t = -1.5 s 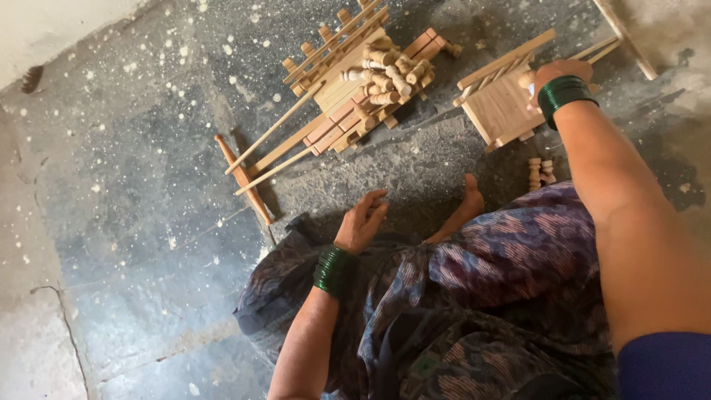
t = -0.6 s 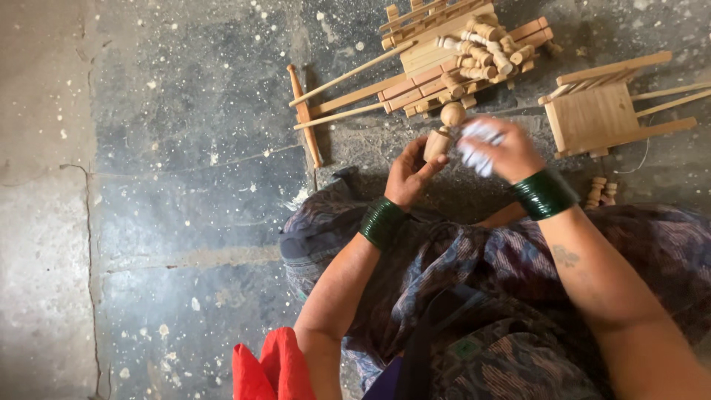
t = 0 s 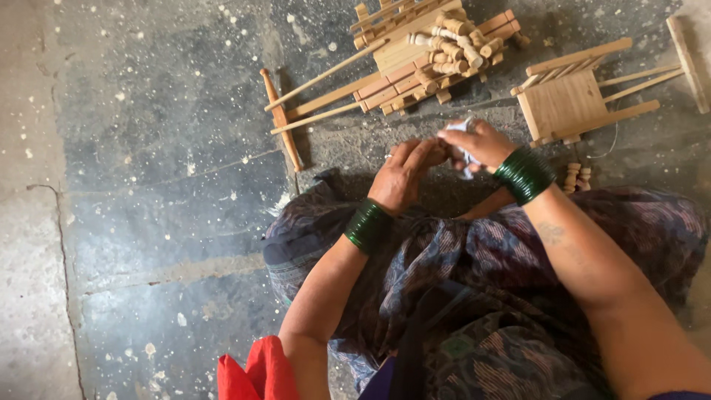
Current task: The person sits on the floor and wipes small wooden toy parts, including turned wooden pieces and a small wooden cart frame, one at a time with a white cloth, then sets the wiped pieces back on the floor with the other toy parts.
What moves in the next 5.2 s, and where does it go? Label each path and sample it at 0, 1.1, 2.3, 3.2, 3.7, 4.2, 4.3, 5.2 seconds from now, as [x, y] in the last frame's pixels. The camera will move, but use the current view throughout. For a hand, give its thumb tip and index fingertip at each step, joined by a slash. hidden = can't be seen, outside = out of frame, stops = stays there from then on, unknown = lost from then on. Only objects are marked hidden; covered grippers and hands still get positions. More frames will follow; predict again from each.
white cloth: [463, 144] [448, 120] [558, 34] [552, 103] [493, 127] [418, 116] [419, 110] [421, 116]
round-headed wooden peg figure: [440, 147] [424, 124] [415, 153] [405, 147] [413, 135] [413, 138] [409, 134] [413, 150]
small turned wooden spindle: [520, 40] [520, 40] hidden [503, 68] [474, 139] stops
left hand: [425, 168]/[430, 137] [416, 144]/[411, 126] [405, 161]/[418, 160] [392, 153]/[408, 147] [392, 140]/[410, 131] [402, 137]/[416, 126] [402, 138]/[414, 124] [391, 141]/[416, 143]
right hand: [444, 135]/[440, 140] [457, 102]/[436, 92] [521, 57]/[506, 45] [534, 100]/[510, 95] [487, 130]/[471, 124] [416, 103]/[409, 78] [417, 101]/[416, 70] [417, 106]/[413, 83]

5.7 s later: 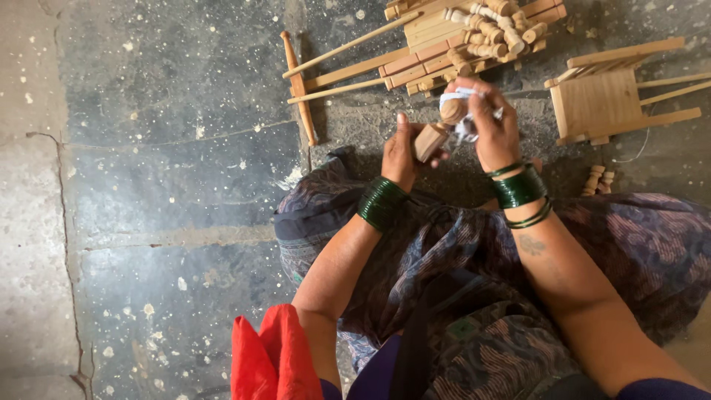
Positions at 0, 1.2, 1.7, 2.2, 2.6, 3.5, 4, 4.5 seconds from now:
white cloth: [469, 114] [586, 65] [568, 6] [562, 17] [569, 19] [509, 143] [493, 156] [507, 112]
round-headed wooden peg figure: [439, 128] [556, 49] outside [549, 0] [550, 3] hidden hidden hidden
small turned wooden spindle: [497, 130] [497, 130] [497, 130] [497, 130] [497, 130] [493, 129] [465, 133] [472, 145]
left hand: [398, 116]/[434, 127] [449, 139]/[444, 113] [454, 150]/[460, 137] [459, 155]/[465, 144] [459, 154]/[463, 141] [455, 151]/[460, 137] [475, 170]/[466, 103] [476, 171]/[467, 111]
right hand: [470, 100]/[456, 86] [566, 49]/[583, 35] outside [547, 6]/outside [552, 10]/outside [497, 142]/[506, 131] [473, 154]/[466, 140] [497, 106]/[502, 102]

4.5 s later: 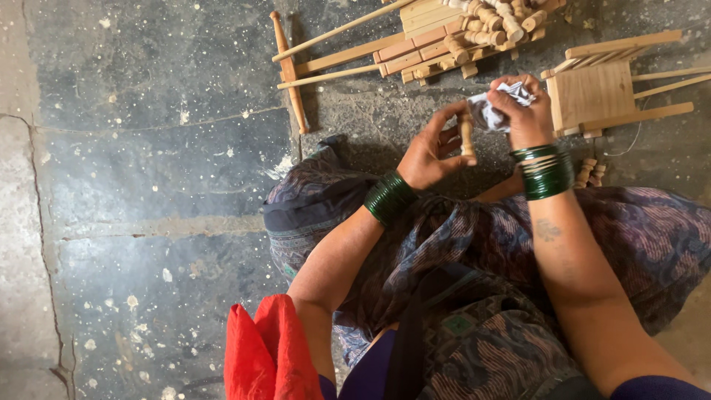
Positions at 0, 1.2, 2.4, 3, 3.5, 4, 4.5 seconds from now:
white cloth: [502, 103] [461, 101] [462, 116] [466, 116] [480, 110] [481, 111] [479, 116]
small turned wooden spindle: [467, 136] [450, 120] [438, 109] [452, 115] [457, 124] [457, 123] [463, 132]
left hand: [470, 163]/[462, 101] [455, 136]/[441, 91] [443, 129]/[424, 85] [456, 135]/[441, 90] [460, 158]/[449, 96] [459, 156]/[446, 93] [469, 163]/[450, 92]
right hand: [493, 96]/[498, 92] [465, 112]/[469, 83] [464, 125]/[463, 108] [471, 115]/[464, 97] [477, 119]/[477, 101] [479, 116]/[478, 103] [464, 123]/[475, 104]

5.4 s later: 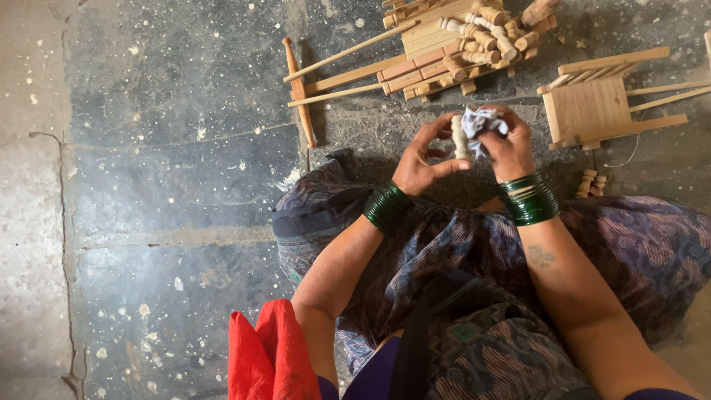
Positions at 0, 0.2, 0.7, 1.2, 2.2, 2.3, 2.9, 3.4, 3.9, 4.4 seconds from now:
white cloth: [482, 127] [473, 135] [480, 122] [487, 120] [464, 143] [472, 140] [475, 137] [459, 138] [463, 140] [487, 136]
small turned wooden spindle: [460, 138] [448, 130] [461, 136] [453, 135] [438, 124] [451, 137] stops
left hand: [464, 167]/[452, 113] [459, 159]/[438, 106] [464, 169]/[456, 112] [466, 167]/[445, 110] [450, 154]/[432, 107] [459, 166]/[446, 117] [459, 172]/[447, 119] [459, 165]/[442, 112] [457, 169]/[443, 118] [459, 169]/[443, 120]
right hand: [476, 130]/[479, 115] [471, 141]/[469, 125] [483, 126]/[471, 117] [480, 124]/[478, 110] [465, 150]/[461, 140] [472, 142]/[469, 132] [474, 137]/[474, 126] [465, 141]/[465, 126] [466, 143]/[469, 129] [475, 138]/[476, 127]

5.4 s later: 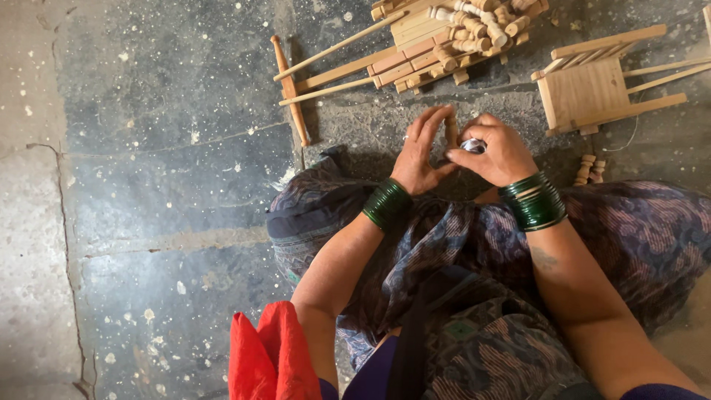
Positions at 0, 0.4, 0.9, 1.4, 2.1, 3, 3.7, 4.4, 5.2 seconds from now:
white cloth: [472, 146] [472, 134] [468, 134] [465, 149] [495, 95] [478, 75] [484, 87] outside [671, 97]
small turned wooden spindle: [451, 132] [443, 122] [444, 117] [429, 124] [473, 70] [459, 52] stops
left hand: [457, 169]/[447, 107] [456, 160]/[439, 104] [459, 158]/[440, 104] [446, 142]/[417, 104] [439, 126]/[418, 99] [441, 129]/[432, 102] [442, 129]/[434, 103] [434, 133]/[429, 109] [426, 139]/[428, 122]
right hand: [451, 156]/[462, 143] [480, 134]/[478, 127] [471, 133]/[472, 121] [448, 151]/[444, 124] [488, 85]/[490, 70] [467, 67]/[471, 44] [473, 80]/[481, 58] outside [645, 114]/[690, 101]

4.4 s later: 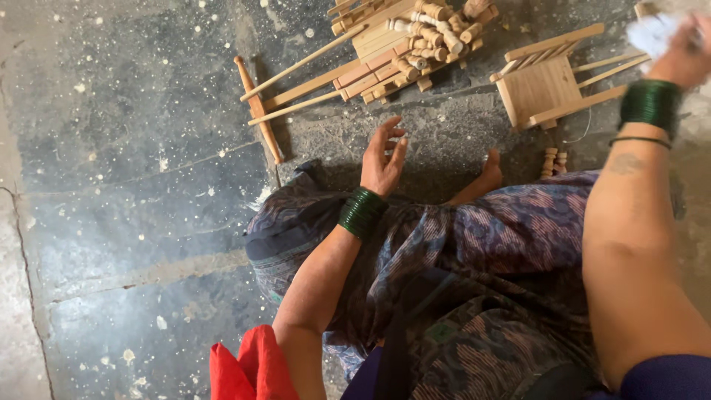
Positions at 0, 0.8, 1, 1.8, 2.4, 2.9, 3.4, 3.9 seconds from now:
white cloth: [653, 36] [618, 88] [644, 72] [563, 56] [481, 87] [465, 89] [501, 85] [457, 114]
small wooden cart frame: [541, 89] [539, 96] [564, 90] [528, 93] [480, 129] [465, 129] [454, 128] [451, 135]
left hand: [405, 140]/[398, 117] [398, 146]/[398, 129] [397, 146]/[398, 131] [349, 131]/[360, 108] [366, 135]/[380, 132] [367, 133]/[366, 121] [359, 127]/[357, 118] [359, 127]/[357, 118]
right hand: outside [597, 105]/[635, 90] [627, 76]/[698, 58] [565, 63]/[567, 47] [488, 94]/[476, 77] [471, 98]/[463, 79] [498, 82]/[496, 77] [476, 128]/[472, 103]

